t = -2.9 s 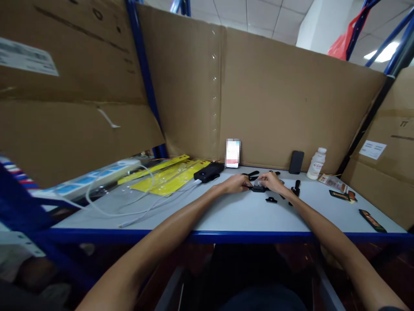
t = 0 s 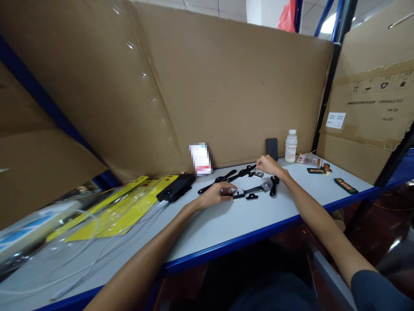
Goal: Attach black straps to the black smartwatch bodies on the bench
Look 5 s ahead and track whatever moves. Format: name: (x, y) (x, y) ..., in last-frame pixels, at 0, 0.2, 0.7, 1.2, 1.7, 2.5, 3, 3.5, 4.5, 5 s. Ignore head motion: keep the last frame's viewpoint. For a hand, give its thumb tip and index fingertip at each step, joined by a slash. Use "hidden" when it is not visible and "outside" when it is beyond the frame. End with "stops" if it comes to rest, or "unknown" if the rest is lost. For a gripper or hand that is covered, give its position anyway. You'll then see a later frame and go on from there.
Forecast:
small black cap plate: (252, 196) (252, 196) (252, 196) (248, 199) (238, 193) stops
right hand: (258, 167)/(257, 169) (255, 185)/(255, 185) (256, 190)/(260, 188) (251, 200)/(253, 199) (239, 189)/(238, 191) (261, 167)/(258, 167) (258, 172)/(255, 173) (244, 178)/(240, 178) (246, 189)/(239, 183) (240, 183)/(238, 184)

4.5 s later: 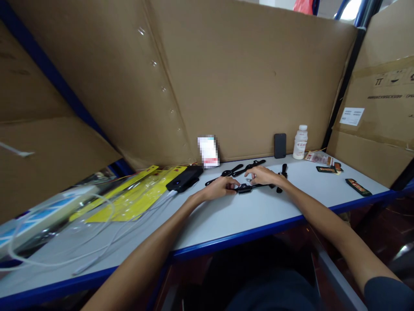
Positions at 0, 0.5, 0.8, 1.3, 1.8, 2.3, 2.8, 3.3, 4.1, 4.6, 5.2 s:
right hand: (252, 184)/(246, 178) (247, 178)/(245, 179) (245, 183)/(243, 185) (247, 183)/(245, 186) (245, 182)/(242, 186) (248, 183)/(240, 186) (243, 185)/(240, 187) (244, 181)/(240, 186) (246, 182)/(243, 185) (246, 183)/(241, 186) (245, 182)/(244, 184)

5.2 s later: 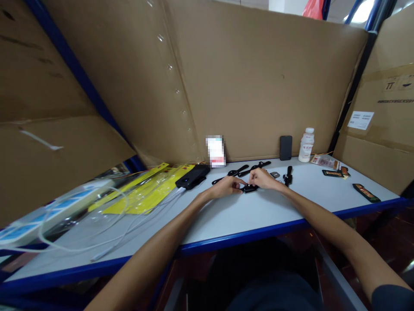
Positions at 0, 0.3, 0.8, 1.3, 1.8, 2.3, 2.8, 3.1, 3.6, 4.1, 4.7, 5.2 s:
black two-handled spokeshave body: (250, 188) (249, 189) (249, 189) (248, 191) (244, 193) (240, 194) (243, 194) (246, 191) stops
left hand: (242, 192)/(247, 186) (242, 192)/(246, 188) (242, 192)/(246, 187) (242, 193)/(247, 187) (235, 199)/(244, 191) (237, 199)/(244, 192) (238, 195)/(243, 192) stops
right hand: (250, 182)/(249, 185) (249, 181)/(249, 183) (251, 182)/(252, 184) (250, 183)/(247, 186) (249, 183)/(246, 189) (242, 192)/(243, 193) (245, 188)/(242, 189) (246, 184)/(249, 188) (248, 185)/(242, 186) (244, 186)/(247, 191) (246, 186)/(243, 186) (247, 181)/(254, 187)

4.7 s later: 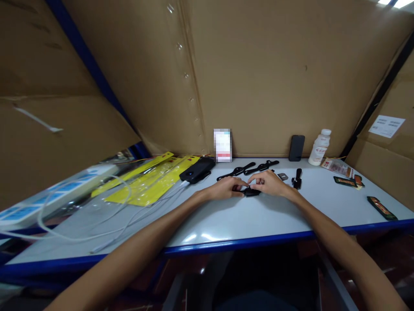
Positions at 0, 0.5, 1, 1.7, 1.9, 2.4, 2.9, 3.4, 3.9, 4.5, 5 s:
black two-handled spokeshave body: (251, 192) (252, 192) (253, 192) (252, 193) (252, 193) (252, 193) (252, 193) (252, 193) (248, 192) (267, 183) (276, 176)
small black cap plate: (251, 191) (252, 190) (252, 191) (252, 191) (251, 192) (251, 191) (252, 192) (252, 191) hidden hidden (274, 176)
left hand: (243, 195)/(248, 189) (242, 194)/(246, 190) (242, 194)/(245, 192) (242, 194)/(246, 193) (242, 194)/(247, 192) (241, 194)/(246, 192) (241, 194)/(246, 191) (241, 194)/(247, 192) (241, 193)/(246, 191) (234, 175)/(234, 169) (228, 180)/(233, 171)
right hand: (252, 187)/(249, 186) (254, 181)/(260, 188) (262, 186)/(258, 191) (254, 188)/(254, 191) unknown

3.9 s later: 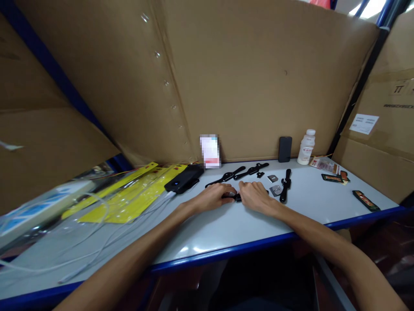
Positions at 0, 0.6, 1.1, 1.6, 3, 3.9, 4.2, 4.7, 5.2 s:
black two-handled spokeshave body: (238, 197) (256, 186) (265, 179) stops
black two-handled spokeshave body: (228, 176) (228, 176) (226, 178) (222, 174) (242, 197) stops
slotted silver blade: (273, 178) hidden hidden hidden (242, 192) stops
left hand: (232, 199)/(237, 196) (223, 180)/(224, 175) (218, 186)/(223, 176) (216, 181)/(219, 169) (228, 197)/(238, 197) (229, 198)/(237, 199) stops
right hand: (242, 191)/(242, 189) (259, 182)/(255, 183) (276, 163)/(276, 164) (272, 181)/(275, 176) (244, 189)/(241, 190) (246, 190)/(243, 194) (246, 192)/(243, 196) (273, 158)/(272, 161) (264, 166)/(262, 166)

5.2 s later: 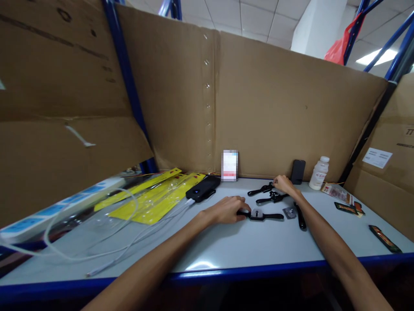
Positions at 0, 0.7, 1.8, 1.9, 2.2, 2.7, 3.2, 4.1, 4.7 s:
black two-handled spokeshave body: (276, 198) (276, 198) (276, 198) (276, 198) (279, 202) (287, 199) (286, 199) (283, 196) (282, 204)
black two-handled spokeshave body: (266, 188) (266, 188) (266, 188) (266, 188) (266, 188) (266, 188) (264, 190) (254, 195) (254, 195)
small black cap plate: (276, 197) (276, 197) (276, 197) (276, 197) (280, 197) (287, 198) (286, 197) (285, 196) hidden
small black cap plate: (273, 194) (270, 196) (257, 213) stops
slotted silver blade: (290, 213) (290, 213) (290, 213) (290, 213) (290, 213) (282, 208) (281, 210) (281, 210) (283, 207)
right hand: (275, 185)/(274, 186) (270, 196)/(271, 194) (280, 178)/(279, 180) (282, 179)/(281, 181) (274, 200)/(272, 198) (283, 195)/(281, 194) (282, 190)/(276, 185) (292, 189)/(294, 191) (285, 217)/(286, 209)

